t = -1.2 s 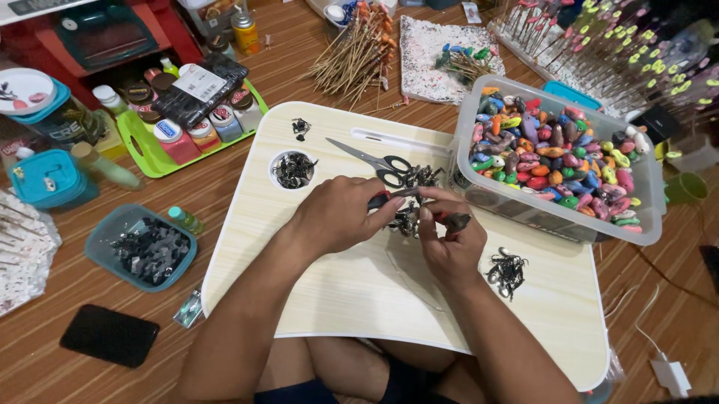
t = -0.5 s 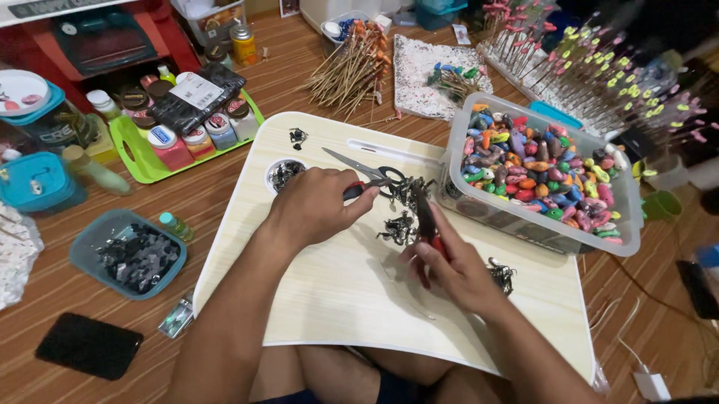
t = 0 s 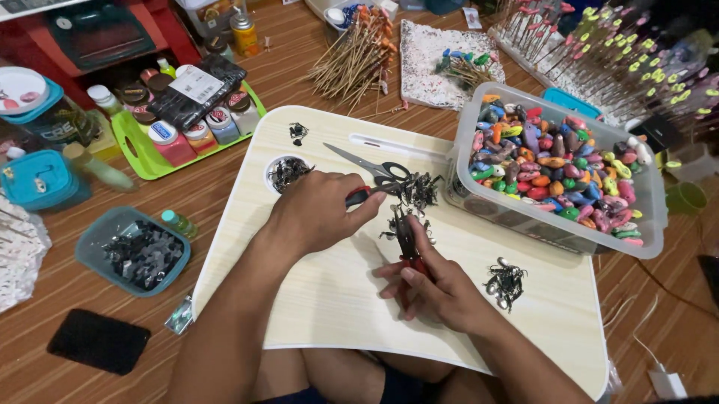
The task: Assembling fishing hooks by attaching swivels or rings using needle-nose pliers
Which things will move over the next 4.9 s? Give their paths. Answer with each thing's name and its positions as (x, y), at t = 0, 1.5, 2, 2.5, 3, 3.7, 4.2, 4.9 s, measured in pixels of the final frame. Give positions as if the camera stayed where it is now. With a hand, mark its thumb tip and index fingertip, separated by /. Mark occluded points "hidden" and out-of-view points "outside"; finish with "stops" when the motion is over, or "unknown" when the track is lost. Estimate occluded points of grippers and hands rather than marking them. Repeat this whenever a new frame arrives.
red and black handled pliers: (363, 194) (383, 204) (372, 197) (365, 194) (368, 204) (373, 213) (378, 220) (383, 222)
red-handled needle-nose pliers: (410, 254) (433, 253) (418, 253) (433, 256) (460, 238) (461, 240) (457, 244) (459, 248)
left hand: (377, 197)/(355, 204) (409, 208)/(385, 211) (395, 200)/(370, 202) (388, 197)/(362, 200) (387, 208)/(361, 210) (391, 221)/(368, 219) (398, 225)/(372, 224) (401, 228)/(376, 228)
right hand: (407, 271)/(410, 215) (439, 263)/(439, 211) (414, 270)/(424, 209) (424, 269)/(424, 216) (450, 250)/(443, 221) (468, 251)/(461, 233) (465, 254)/(463, 245) (466, 258)/(462, 246)

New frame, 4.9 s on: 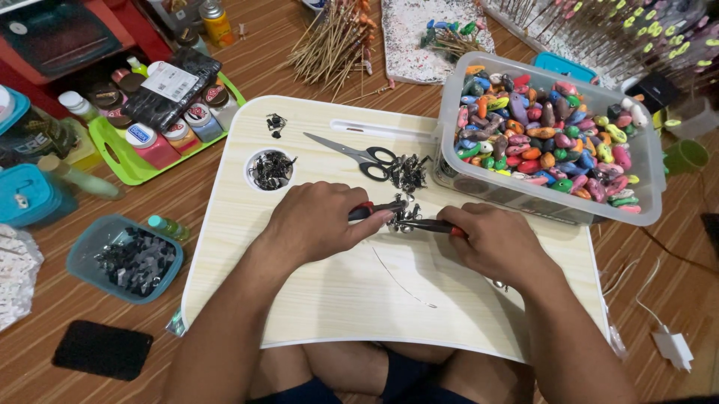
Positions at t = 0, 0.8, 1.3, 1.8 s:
red and black handled pliers: (365, 210) (351, 197) (348, 196) (321, 174)
left hand: (383, 214)/(359, 216) (372, 200)/(350, 204) (369, 198)/(346, 206) (341, 173)/(320, 183)
right hand: (455, 238)/(451, 226) (457, 227)/(445, 205) (457, 227)/(443, 209) (431, 237)/(415, 229)

